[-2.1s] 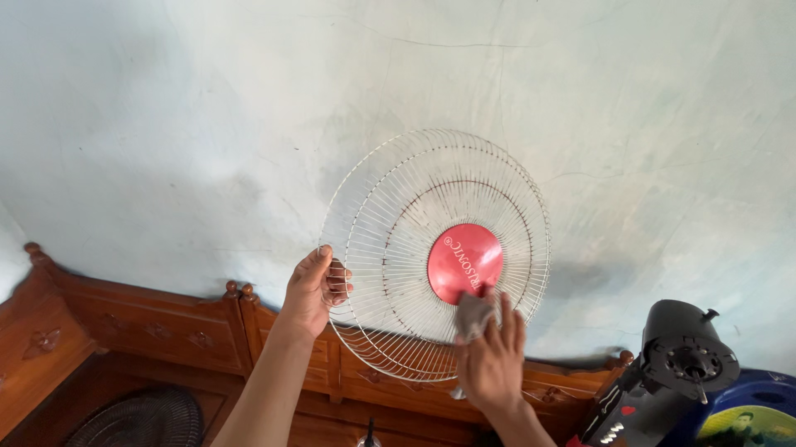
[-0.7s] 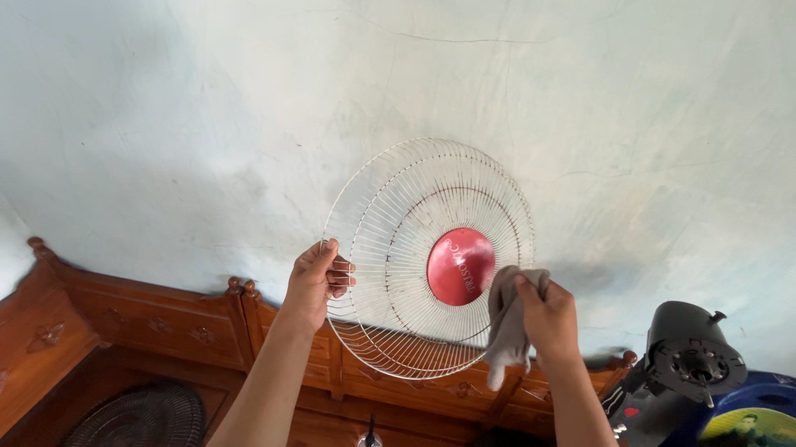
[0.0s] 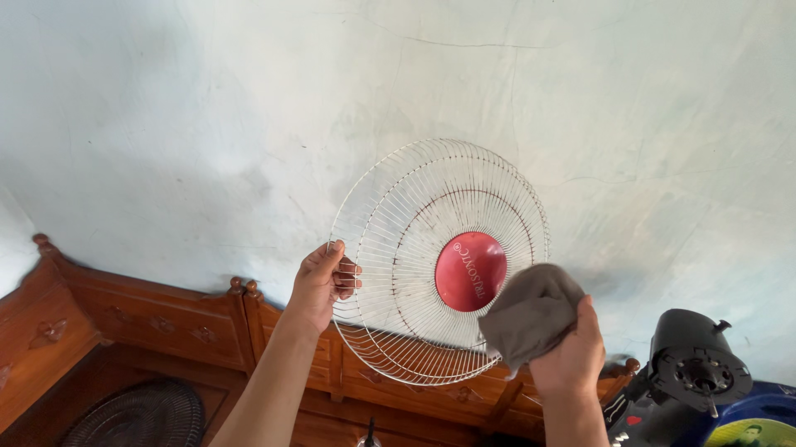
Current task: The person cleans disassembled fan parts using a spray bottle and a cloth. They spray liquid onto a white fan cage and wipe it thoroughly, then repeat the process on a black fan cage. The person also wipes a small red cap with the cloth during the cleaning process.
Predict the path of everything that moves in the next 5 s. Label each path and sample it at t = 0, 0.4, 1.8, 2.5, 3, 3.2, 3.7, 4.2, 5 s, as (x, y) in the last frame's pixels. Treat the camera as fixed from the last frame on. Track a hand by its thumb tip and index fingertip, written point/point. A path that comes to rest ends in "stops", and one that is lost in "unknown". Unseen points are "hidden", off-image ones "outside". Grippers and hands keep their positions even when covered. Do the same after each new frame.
white wire fan cage with red center: (454, 264) (465, 267) (469, 263) (491, 288) (476, 268) (480, 280) (483, 293) (464, 267) (466, 283)
gray cloth: (531, 313) (512, 264) (468, 294) (436, 234) (485, 270) (483, 257) (463, 186) (459, 264) (483, 169)
left hand: (339, 239)/(343, 260) (346, 241)/(351, 260) (351, 247)/(355, 267) (383, 263)/(387, 274) (360, 248)/(363, 272) (370, 252)/(368, 276) (369, 252)/(370, 273) (333, 244)/(336, 263) (354, 246)/(350, 269)
right hand: (591, 301)/(560, 282) (468, 273)/(474, 252) (415, 331)/(429, 298) (374, 277)/(400, 232) (443, 293)/(475, 260) (436, 281)/(464, 253) (404, 213)/(421, 174) (417, 296)/(447, 255) (433, 168)/(463, 137)

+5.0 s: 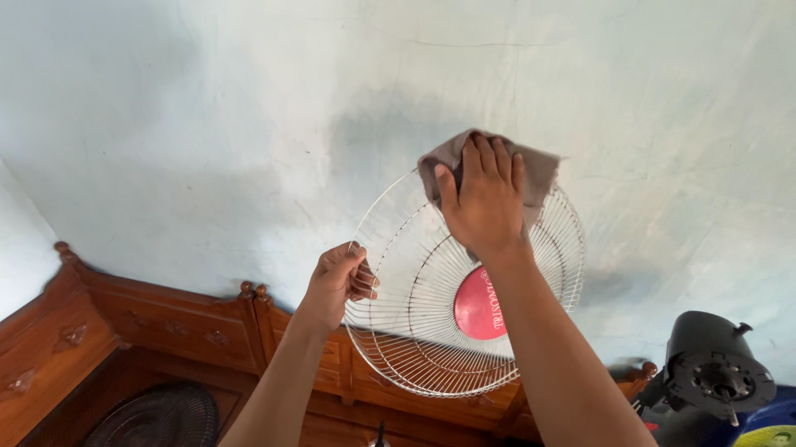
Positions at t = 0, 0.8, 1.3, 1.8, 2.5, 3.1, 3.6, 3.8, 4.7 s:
white wire fan cage with red center: (475, 286) (469, 283) (472, 290) (470, 298) (473, 283) (473, 290) (466, 260) (469, 264) (467, 254)
gray cloth: (491, 171) (493, 259) (520, 196) (518, 210) (520, 238) (529, 200) (501, 276) (530, 250) (534, 249)
left hand: (363, 248)/(359, 271) (356, 251)/(352, 272) (358, 249)/(355, 271) (356, 250)/(354, 273) (349, 242)/(349, 268) (346, 240)/(343, 269) (341, 235)/(345, 261) (340, 235)/(342, 261) (331, 235)/(337, 252)
right hand: (441, 171)/(472, 140) (438, 289)/(480, 256) (476, 194)/(518, 164) (480, 221)/(513, 191) (480, 240)/(522, 212) (502, 196)/(540, 163) (479, 293)/(501, 264) (529, 246)/(546, 221) (506, 262)/(510, 237)

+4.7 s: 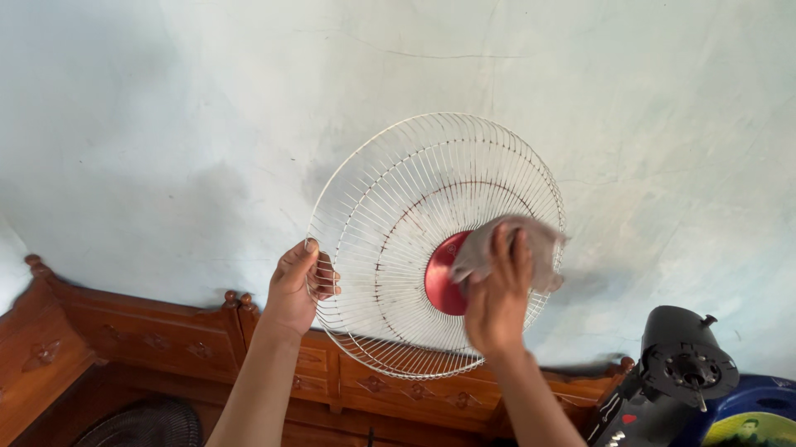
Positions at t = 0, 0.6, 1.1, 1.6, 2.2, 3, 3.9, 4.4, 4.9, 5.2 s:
white wire fan cage with red center: (449, 257) (450, 255) (452, 246) (448, 226) (445, 243) (434, 241) (422, 315) (421, 312) (422, 295) (424, 280)
gray cloth: (512, 251) (557, 251) (527, 255) (528, 262) (508, 270) (550, 274) (499, 220) (491, 221) (524, 212) (539, 204)
left hand: (314, 243)/(320, 259) (309, 240)/(312, 260) (310, 241)/(314, 261) (304, 237)/(305, 262) (311, 274)/(319, 290) (290, 279)/(292, 301) (372, 206)/(351, 228) (384, 203)/(344, 237) (341, 195)/(315, 232) (296, 207)/(286, 244)
right hand: (486, 264)/(489, 239) (563, 250)/(557, 240) (506, 279)/(510, 242) (512, 280)/(523, 254) (486, 285)/(503, 255) (573, 267)/(554, 256) (500, 202)/(490, 211) (494, 202)/(485, 213) (536, 202)/(526, 202) (555, 210)/(545, 211)

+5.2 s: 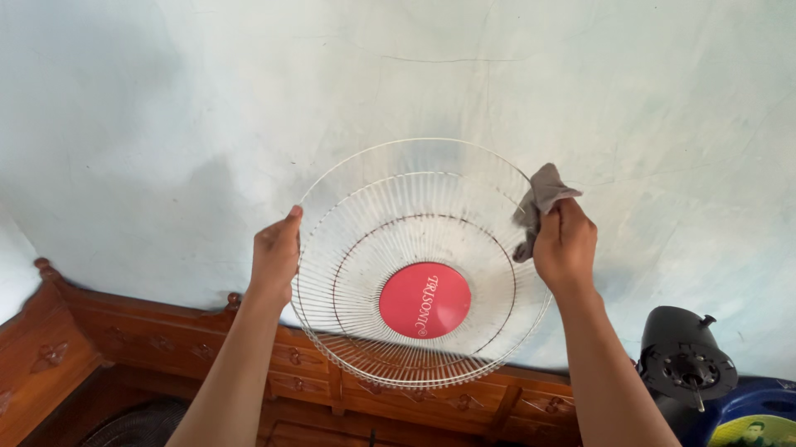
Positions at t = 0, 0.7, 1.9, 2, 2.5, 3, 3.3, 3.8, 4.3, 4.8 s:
white wire fan cage with red center: (424, 279) (429, 254) (437, 240) (437, 241) (433, 246) (434, 243) (425, 243) (423, 233) (411, 232) (428, 228)
gray cloth: (539, 204) (478, 240) (476, 240) (499, 228) (519, 201) (472, 272) (531, 239) (472, 253) (516, 279) (452, 283)
left hand: (298, 208)/(288, 245) (289, 219)/(290, 256) (290, 221)/(295, 254) (289, 221)/(294, 254) (289, 221)/(291, 255) (293, 227)/(297, 258) (283, 232)/(290, 260) (286, 241)/(297, 269) (274, 248)/(288, 272) (293, 248)/(308, 271)
right hand: (554, 209)/(545, 210) (455, 273)/(459, 235) (453, 248)/(465, 212) (484, 221)/(497, 183) (527, 192)/(539, 154) (447, 283)/(453, 250) (527, 236)/(534, 210) (458, 265)/(461, 231) (506, 288)/(527, 264) (436, 313)/(450, 273)

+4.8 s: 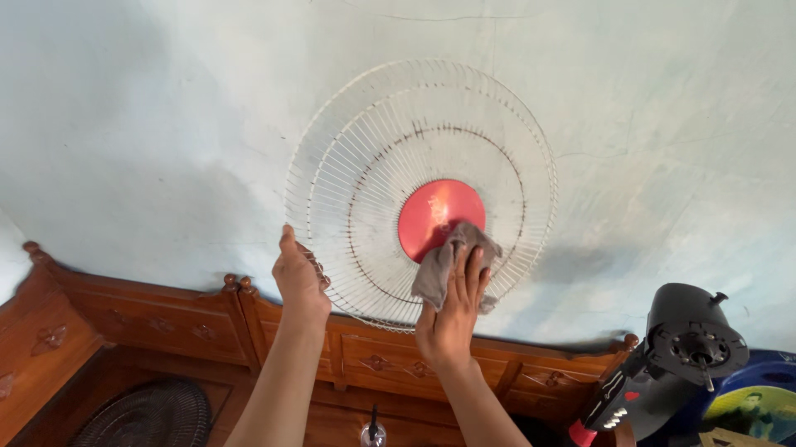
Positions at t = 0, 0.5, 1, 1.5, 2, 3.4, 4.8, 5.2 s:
white wire fan cage with red center: (430, 206) (411, 194) (424, 202) (412, 199) (410, 229) (405, 258) (303, 401) (311, 434)
gray cloth: (455, 264) (467, 310) (437, 288) (406, 312) (449, 267) (532, 255) (383, 361) (377, 388)
left hand: (287, 229)/(304, 253) (270, 231)/(290, 256) (283, 229)/(298, 262) (274, 235)/(289, 268) (272, 242)/(278, 277) (268, 234)/(267, 266) (204, 436)/(223, 440) outside
right hand: (439, 295)/(453, 254) (445, 324)/(466, 289) (416, 302)/(413, 263) (399, 324)/(403, 286) (468, 248)/(465, 212) (545, 226)/(526, 227) (383, 340)/(382, 336) (373, 367)/(374, 363)

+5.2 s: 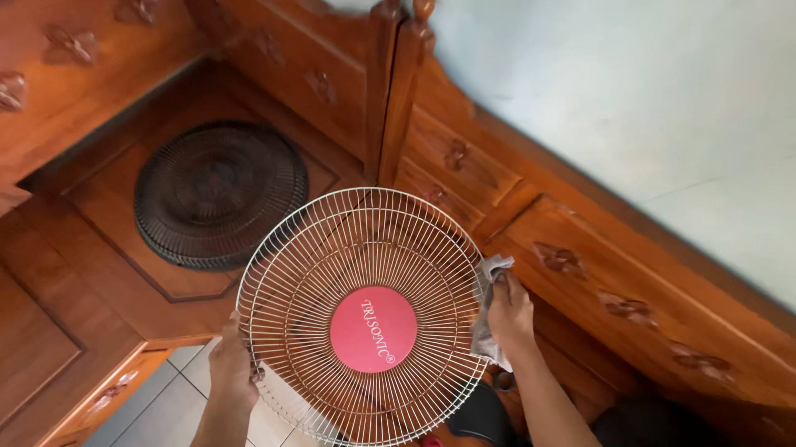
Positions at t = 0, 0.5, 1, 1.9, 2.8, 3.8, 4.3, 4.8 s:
white wire fan cage with red center: (369, 322) (373, 308) (379, 312) (397, 306) (397, 306) (397, 306) (397, 306) hidden
gray cloth: (490, 308) (465, 299) (462, 296) (472, 296) (613, 330) (784, 334) hidden hidden
clear spray bottle with black nozzle: (476, 369) (476, 369) (476, 369) (476, 369) (553, 323) outside hidden hidden
left hand: (234, 314)/(255, 330) (284, 311)/(287, 310) (308, 313)/(290, 315) (312, 311)/(283, 307) (540, 355)/(530, 302) (688, 308)/(704, 277) unknown
right hand: (501, 277)/(498, 268) (470, 278)/(474, 273) (465, 285)/(468, 285) (481, 282)/(484, 280) (655, 313)/(638, 305) outside/(780, 301) unknown

